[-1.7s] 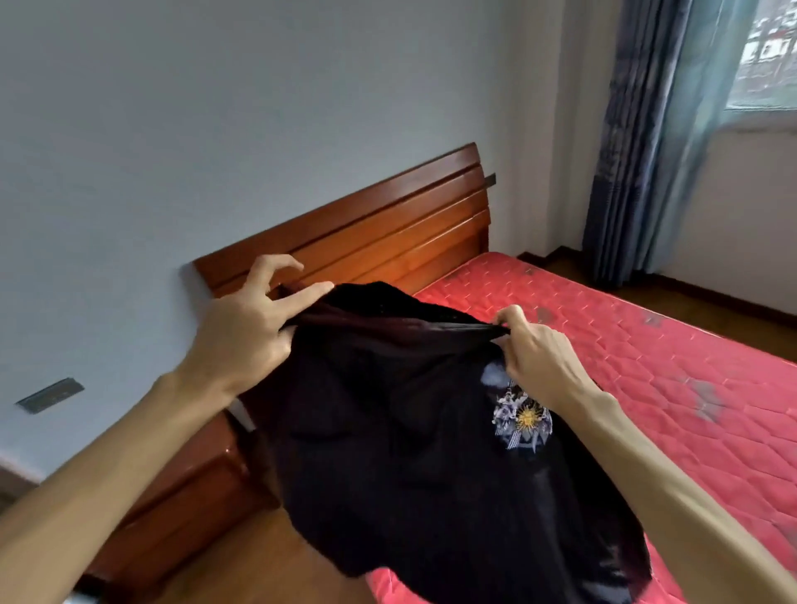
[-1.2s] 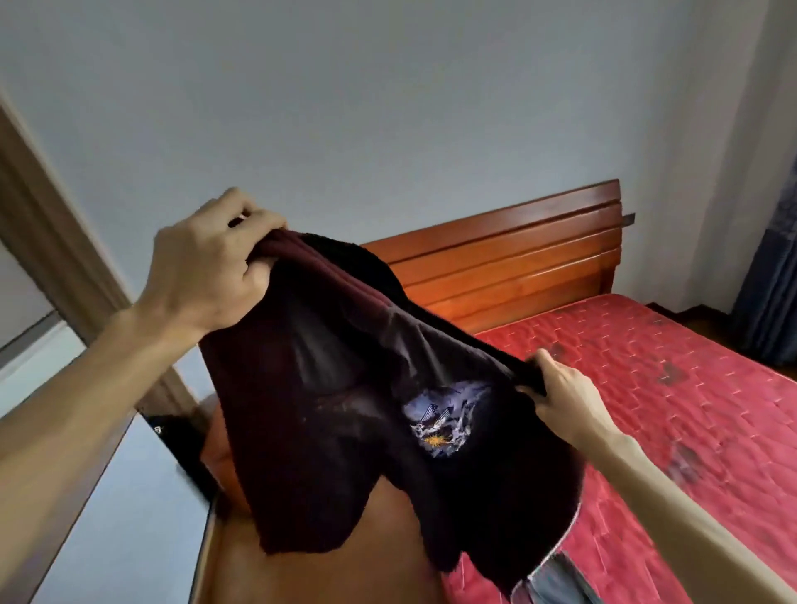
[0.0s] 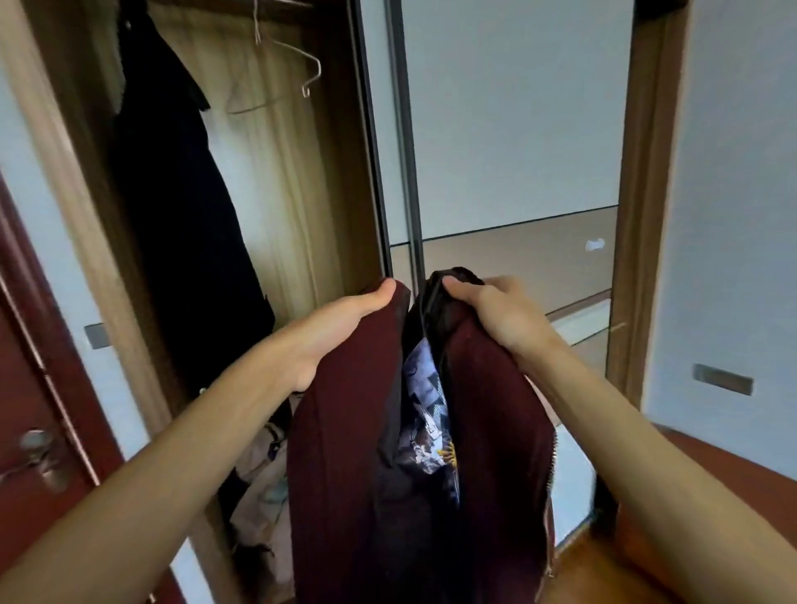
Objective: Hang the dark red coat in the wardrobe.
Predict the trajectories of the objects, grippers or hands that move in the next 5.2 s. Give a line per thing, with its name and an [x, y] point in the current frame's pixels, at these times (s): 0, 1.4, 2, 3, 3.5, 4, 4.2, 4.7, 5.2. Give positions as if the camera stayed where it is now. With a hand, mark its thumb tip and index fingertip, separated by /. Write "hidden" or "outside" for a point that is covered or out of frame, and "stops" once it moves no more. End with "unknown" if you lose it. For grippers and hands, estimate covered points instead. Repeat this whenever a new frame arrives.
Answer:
dark red zip coat: [421, 442] [309, 278] [304, 250] [306, 254] [332, 287] [383, 392] [398, 420] [441, 515] [526, 563]
pink wire hanger: [274, 72] [274, 72] [289, 76] [272, 126] [311, 154] [395, 230] [413, 293] [563, 373] [605, 475]
left hand: [409, 283]/[405, 327] [276, 161]/[272, 177] [275, 156]/[271, 167] [282, 159]/[266, 173] [311, 183]/[281, 201] [357, 282]/[352, 306] [368, 319]/[363, 336] [388, 357]/[379, 383] [489, 399]/[473, 427]
right hand: [442, 280]/[446, 309] [312, 95]/[304, 133] [314, 57]/[307, 88] [279, 151]/[279, 142] [322, 140]/[317, 145] [404, 201]/[430, 217] [424, 237]/[413, 249] [527, 326]/[526, 356] [538, 423]/[578, 457]

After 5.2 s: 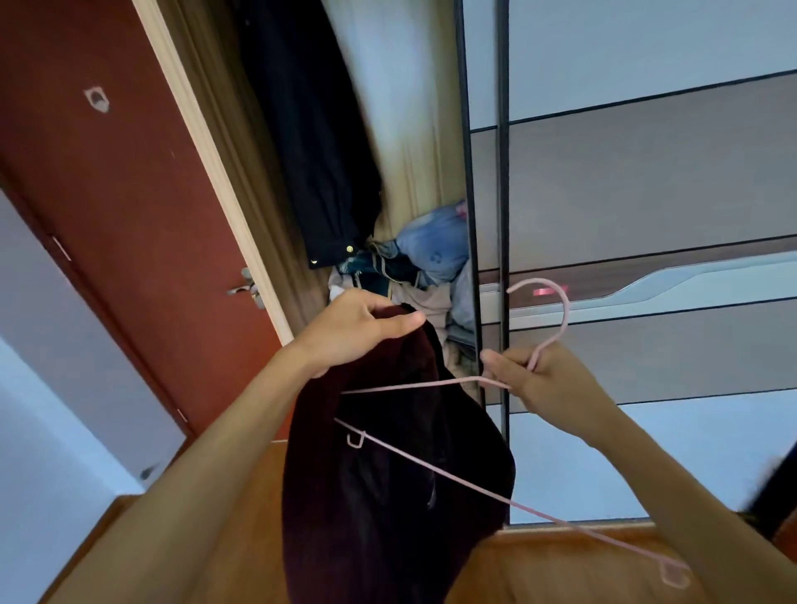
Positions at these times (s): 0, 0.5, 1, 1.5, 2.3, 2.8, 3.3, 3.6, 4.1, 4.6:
dark red zip coat: [389, 461] [436, 486] [515, 490] [482, 463] [492, 528] [477, 513] [387, 526] [416, 496] [429, 389] [389, 298]
pink wire hanger: [504, 430] [608, 437] [567, 434] [562, 420] [546, 397] [508, 390] [353, 399] [383, 404] [378, 287] [366, 181]
left hand: [424, 314]/[410, 337] [433, 312]/[425, 329] [515, 339]/[465, 378] [543, 400]/[498, 354] [520, 364]/[470, 350] [471, 339]/[425, 346] [315, 364]/[293, 374] [357, 375]/[318, 399] [368, 281]/[345, 323] [359, 187]/[352, 200]
right hand: [482, 355]/[508, 405] [573, 362]/[579, 403] [569, 327]/[555, 363] [580, 317]/[556, 361] [593, 503]/[586, 489] [504, 527]/[543, 453] [501, 425]/[516, 432] [485, 361]/[512, 375] [498, 272]/[483, 244] [468, 256]/[465, 282]

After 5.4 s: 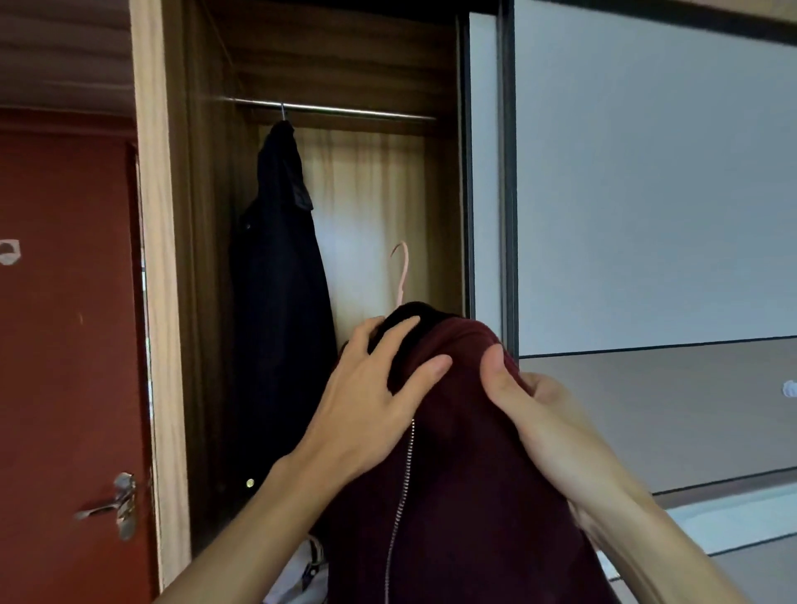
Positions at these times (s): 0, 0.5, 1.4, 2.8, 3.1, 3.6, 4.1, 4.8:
dark red zip coat: [455, 479] [437, 372] [390, 255] [407, 288] [396, 304] [383, 328] [383, 328] hidden
pink wire hanger: [401, 293] [411, 249] [377, 160] [369, 148] [369, 148] [369, 148] hidden hidden
left hand: [447, 364]/[423, 312] [371, 280]/[378, 282] [368, 159]/[363, 162] [375, 224]/[371, 222] [371, 252]/[364, 240] [364, 370]/[358, 327] [611, 550]/[591, 471] unknown
right hand: [484, 348]/[441, 403] [481, 279]/[492, 339] [394, 151]/[392, 176] [396, 203]/[420, 193] [400, 234]/[421, 215] [448, 349]/[456, 314] [778, 596]/[765, 520] unknown

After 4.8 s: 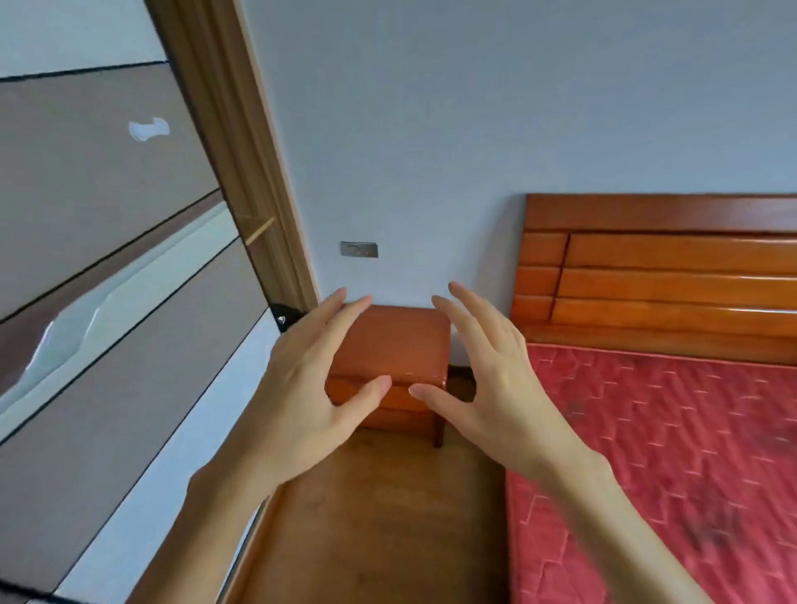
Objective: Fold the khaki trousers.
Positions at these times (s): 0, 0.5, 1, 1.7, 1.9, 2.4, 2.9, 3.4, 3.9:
left hand: [394, 380]/[369, 293] [517, 400]/[527, 334] outside unknown
right hand: [412, 385]/[433, 291] [559, 423]/[617, 356] outside unknown

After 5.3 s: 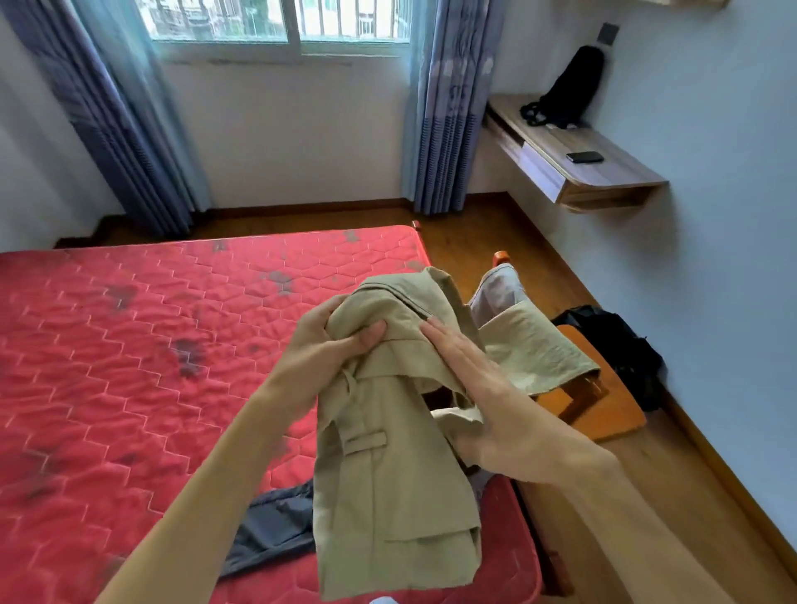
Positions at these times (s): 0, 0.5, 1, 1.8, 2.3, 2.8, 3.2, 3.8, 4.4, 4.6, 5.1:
khaki trousers: [398, 430] [379, 410] [297, 359] outside outside outside outside outside outside outside [75, 537]
left hand: [385, 331]/[381, 303] [389, 568]/[341, 437] [89, 548]/[104, 509] unknown
right hand: [450, 430]/[422, 329] [349, 298]/[366, 282] [76, 202]/[124, 173] outside unknown

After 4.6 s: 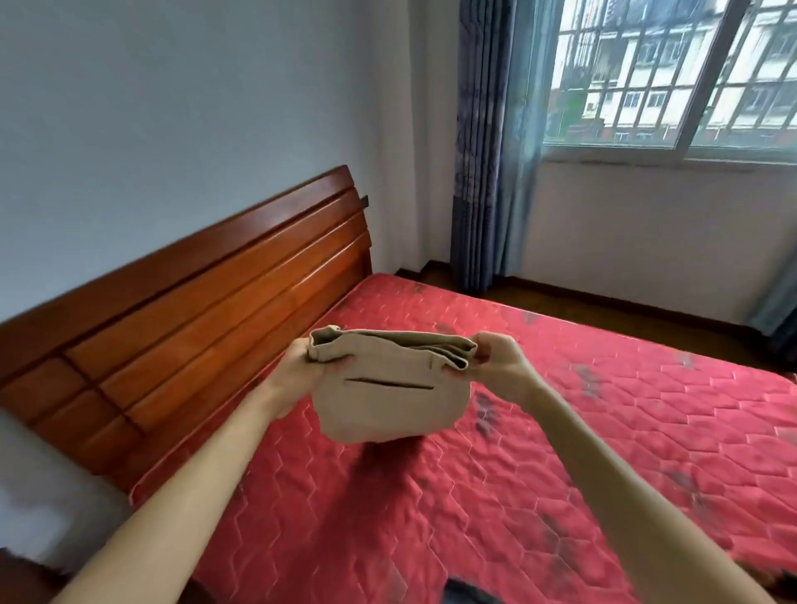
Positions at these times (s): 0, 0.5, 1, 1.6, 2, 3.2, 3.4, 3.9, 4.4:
khaki trousers: [392, 389] [404, 539] [414, 543] [412, 549] [412, 547] [415, 586] [407, 561] [400, 510] [403, 495]
left hand: [357, 365]/[356, 349] [372, 570]/[374, 546] [393, 568]/[390, 568] [378, 535]/[376, 549] [377, 589]/outside outside outside [362, 515]/[360, 510] [388, 463]/[375, 445]
right hand: [445, 376]/[469, 365] [445, 551]/[465, 556] [453, 563]/[456, 570] [445, 539]/[446, 537] [450, 585]/outside outside outside [434, 507]/[435, 495] [414, 471]/[426, 449]

